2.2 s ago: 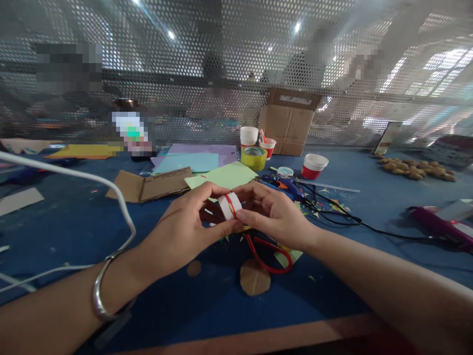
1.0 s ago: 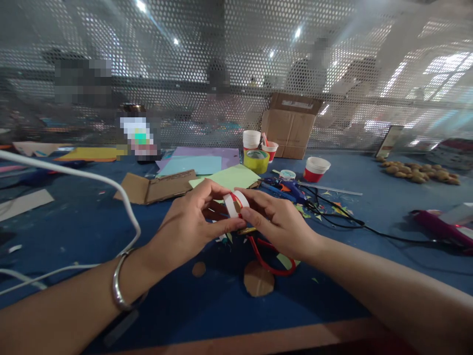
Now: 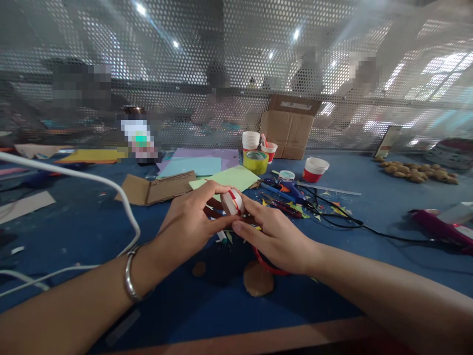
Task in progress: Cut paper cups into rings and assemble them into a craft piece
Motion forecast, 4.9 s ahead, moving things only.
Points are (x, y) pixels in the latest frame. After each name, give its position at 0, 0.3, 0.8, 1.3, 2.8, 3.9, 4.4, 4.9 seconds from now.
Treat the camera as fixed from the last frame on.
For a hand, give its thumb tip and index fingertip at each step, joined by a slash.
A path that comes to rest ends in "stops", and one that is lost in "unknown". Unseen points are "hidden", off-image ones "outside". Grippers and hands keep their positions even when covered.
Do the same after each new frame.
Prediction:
left hand: (240, 216)/(233, 195) (242, 217)/(237, 193) (244, 219)/(236, 195) (246, 219)/(236, 203) (240, 208)/(242, 186) (243, 211)/(250, 189) (243, 210)/(245, 190) (243, 209)/(247, 204)
right hand: (232, 224)/(221, 201) (239, 207)/(225, 189) (240, 204)/(221, 194) (239, 206)/(221, 201) (234, 222)/(232, 195) (241, 212)/(243, 200) (246, 206)/(245, 195) (249, 204)/(244, 190)

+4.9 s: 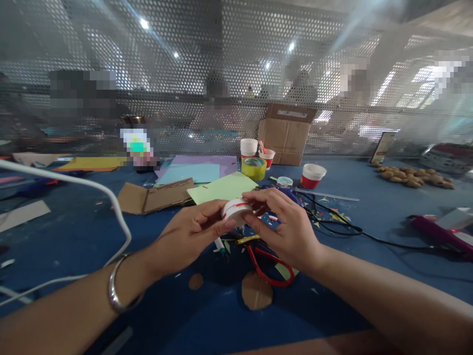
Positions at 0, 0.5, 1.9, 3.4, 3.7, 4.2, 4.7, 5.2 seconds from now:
left hand: (240, 219)/(245, 213) (245, 223)/(229, 224) (236, 229)/(216, 218) (235, 238)/(236, 208) (232, 213)/(242, 199) (234, 235)/(232, 208) (235, 238)/(236, 211) (233, 234)/(240, 209)
right hand: (247, 214)/(242, 200) (241, 230)/(232, 205) (246, 229)/(246, 235) (243, 235)/(242, 240) (245, 237)/(236, 247) (240, 233)/(244, 241) (244, 232)/(243, 242) (244, 232)/(242, 238)

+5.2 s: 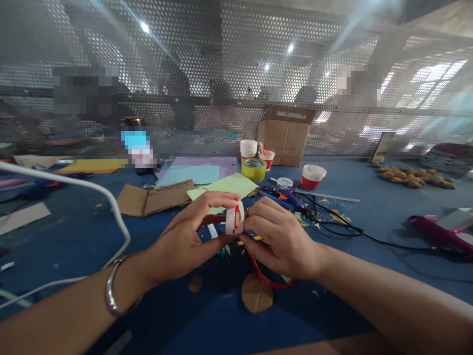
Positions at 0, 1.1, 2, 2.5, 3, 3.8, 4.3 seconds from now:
white and red paper cup ring assembly: (235, 219) (234, 222) (234, 225) (232, 227) (232, 229) (233, 228) (233, 226)
left hand: (232, 236)/(239, 210) (239, 240)/(241, 210) (236, 244)/(241, 210) (233, 246)/(241, 214) (232, 247)/(241, 217) (233, 247)/(241, 215) (237, 245)/(241, 214)
right hand: (243, 234)/(241, 240) (244, 237)/(242, 246) (243, 239)/(246, 251) (242, 242)/(245, 254) (241, 243)/(243, 256) (244, 242)/(245, 253) (244, 241)/(246, 252)

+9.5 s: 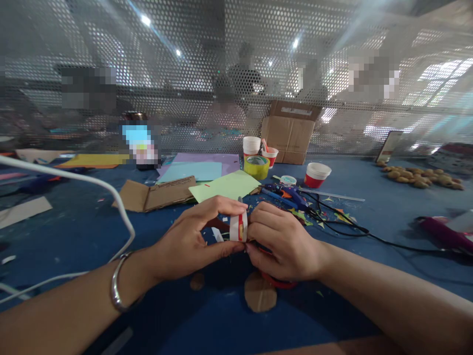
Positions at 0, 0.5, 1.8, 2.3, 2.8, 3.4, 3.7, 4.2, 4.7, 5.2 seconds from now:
white and red paper cup ring assembly: (239, 227) (239, 227) (237, 222) (236, 223) (234, 215) (233, 211) (234, 210) (233, 208) (237, 216) (241, 223)
left hand: (243, 248)/(245, 217) (242, 248)/(245, 217) (242, 240)/(242, 210) (243, 242)/(241, 211) (242, 230)/(236, 205) (234, 201)/(238, 197) (234, 198)/(239, 198) (242, 224)/(235, 199) (242, 231)/(243, 207) (251, 244)/(246, 210)

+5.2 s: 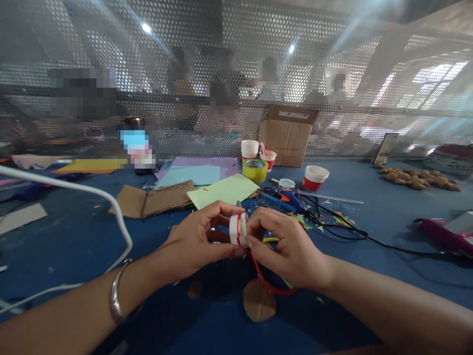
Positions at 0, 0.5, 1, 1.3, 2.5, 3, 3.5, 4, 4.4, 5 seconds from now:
white and red paper cup ring assembly: (239, 230) (237, 229) (237, 229) (233, 221) (237, 227) (236, 234) stops
left hand: (249, 252)/(244, 216) (248, 248)/(245, 218) (246, 247)/(248, 217) (237, 235)/(238, 205) (247, 241)/(240, 226) (242, 233)/(231, 231) (236, 224)/(226, 232) (238, 217)/(229, 232) (238, 218)/(227, 231) (240, 224)/(230, 229)
right hand: (251, 238)/(256, 246) (249, 244)/(253, 252) (248, 249)/(253, 254) (250, 230)/(248, 223) (254, 232)/(252, 228) (253, 236)/(245, 233) (253, 238)/(243, 236) (251, 236)/(243, 238) (252, 238)/(242, 238) (251, 235)/(247, 235)

